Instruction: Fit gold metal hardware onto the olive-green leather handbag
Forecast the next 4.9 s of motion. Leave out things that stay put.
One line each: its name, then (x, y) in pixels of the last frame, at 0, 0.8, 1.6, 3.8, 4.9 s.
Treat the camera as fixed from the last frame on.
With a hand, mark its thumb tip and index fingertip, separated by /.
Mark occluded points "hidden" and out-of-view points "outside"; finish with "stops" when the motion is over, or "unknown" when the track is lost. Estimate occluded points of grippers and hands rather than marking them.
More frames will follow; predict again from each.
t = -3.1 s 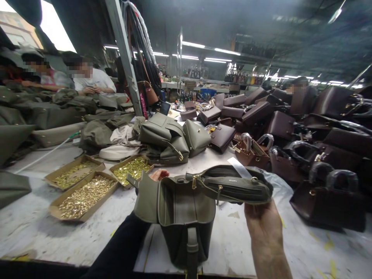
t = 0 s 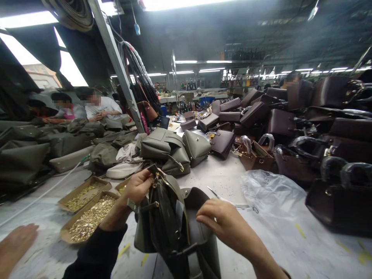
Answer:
olive-green leather handbag: (183, 236) (179, 242) (175, 247) (174, 228) (174, 250)
olive-green zippered inner pouch: (167, 215) (179, 238) (174, 238) hidden (166, 246)
left hand: (161, 179)/(160, 175) (182, 214)/(185, 221) (170, 198)/(170, 204) (176, 213)/(179, 217) (168, 210)/(171, 215)
right hand: (197, 219)/(196, 223) (179, 187)/(176, 187) (175, 191)/(172, 191) (115, 175)/(117, 175) (164, 201)/(159, 205)

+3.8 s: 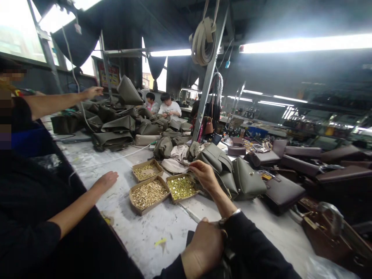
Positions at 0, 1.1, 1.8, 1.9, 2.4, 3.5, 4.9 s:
olive-green leather handbag: (218, 256) outside outside outside outside outside outside
olive-green zippered inner pouch: hidden (225, 274) (227, 275) (227, 275) (227, 276) outside outside
small gold metal fastener: (188, 168) hidden (235, 235) (235, 234) (234, 234) (234, 237) (238, 246)
left hand: (224, 241)/(226, 247) (223, 232)/(223, 240) (228, 235)/(227, 248) (229, 235)/(227, 249) (229, 236)/(227, 251) (230, 242)/(235, 246) (232, 248)/(236, 247)
right hand: (188, 170)/(187, 170) (231, 223)/(226, 224) (238, 235)/(236, 237) (238, 235)/(236, 237) (238, 236)/(235, 237) (239, 239)/(237, 241) (246, 249)/(242, 248)

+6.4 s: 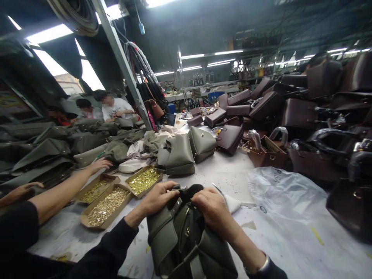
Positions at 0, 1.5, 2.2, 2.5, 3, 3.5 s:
olive-green leather handbag: (186, 236) (161, 247) (163, 245) (161, 237) (158, 235) (157, 237)
olive-green zippered inner pouch: (185, 229) (159, 236) (169, 237) hidden hidden hidden
left hand: (178, 191)/(181, 191) (153, 201)/(157, 191) (156, 190)/(158, 186) (156, 192)/(157, 191) stops
right hand: (197, 202)/(192, 206) (169, 204)/(164, 208) (160, 198)/(158, 201) (161, 200)/(158, 202) (163, 197)/(158, 198) (160, 197)/(159, 201)

